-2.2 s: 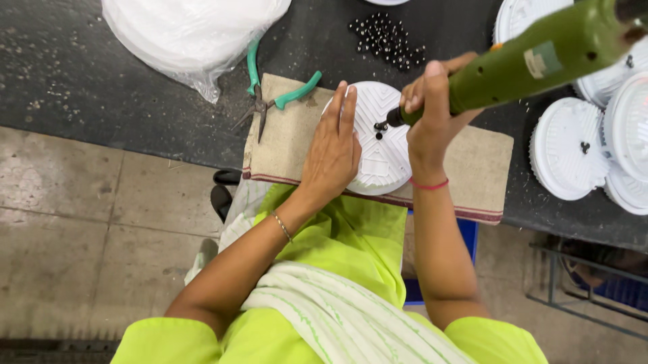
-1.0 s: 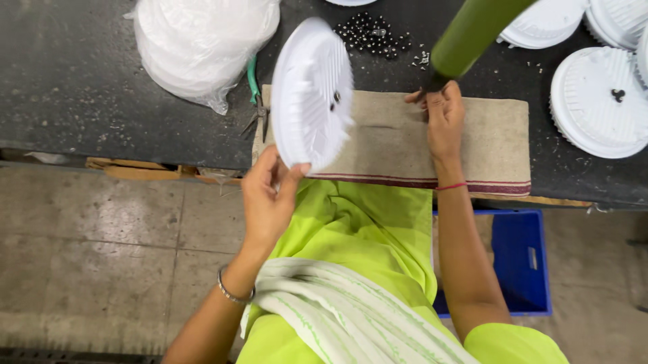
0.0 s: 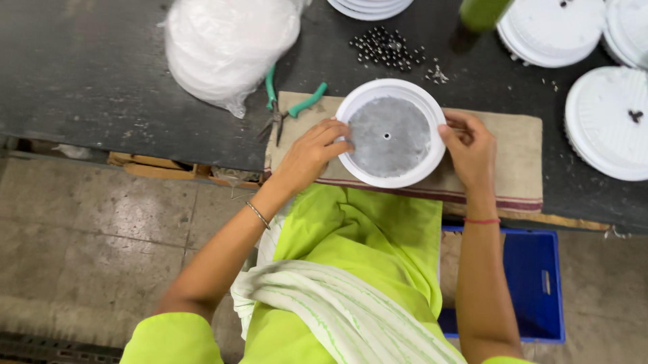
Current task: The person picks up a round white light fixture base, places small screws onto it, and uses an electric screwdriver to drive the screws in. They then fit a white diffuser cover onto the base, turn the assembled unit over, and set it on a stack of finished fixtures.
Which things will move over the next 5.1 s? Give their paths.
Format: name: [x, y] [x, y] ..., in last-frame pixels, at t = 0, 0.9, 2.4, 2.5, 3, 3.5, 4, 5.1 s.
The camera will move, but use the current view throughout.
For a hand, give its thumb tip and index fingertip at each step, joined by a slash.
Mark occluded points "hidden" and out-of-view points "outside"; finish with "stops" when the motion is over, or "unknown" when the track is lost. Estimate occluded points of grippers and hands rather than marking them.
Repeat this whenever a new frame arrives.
round white diffuser cover: hidden hidden outside outside [298, 100] [318, 113] [344, 137] [386, 129]
right hand: [441, 127]/[445, 113] [458, 123]/[455, 121] [474, 121]/[473, 118] [454, 134]/[454, 128] [351, 109]/[365, 76] [374, 125]/[366, 107] [396, 147]/[400, 130] [439, 140]/[445, 129]

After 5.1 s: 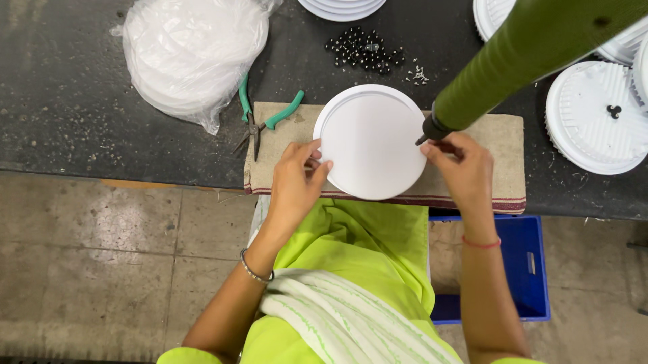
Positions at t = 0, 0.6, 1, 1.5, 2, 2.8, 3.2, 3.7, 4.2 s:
round white light fixture base: [372, 144] [371, 142] [370, 142] [367, 149] [332, 180] [342, 187] stops
round white diffuser cover: [372, 142] [371, 140] [370, 141] [367, 147] [333, 181] hidden hidden hidden hidden
left hand: [329, 166]/[322, 141] [333, 167]/[321, 137] [334, 170]/[328, 140] [338, 121]/[320, 117] [318, 179]/[293, 139] [328, 210]/[339, 193] [331, 210]/[336, 195] [320, 208]/[337, 196] [311, 212]/[338, 195]
right hand: [425, 149]/[431, 137] [420, 138]/[423, 123] [419, 139]/[418, 125] [414, 166]/[419, 142] [389, 189]/[405, 152] [364, 207]/[354, 188] [358, 207]/[353, 187] stops

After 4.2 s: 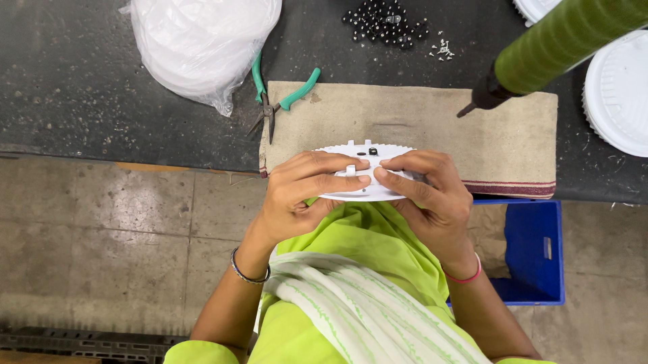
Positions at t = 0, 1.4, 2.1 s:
left hand: [333, 198]/[363, 181] [356, 197]/[358, 186] [361, 200]/[363, 185]

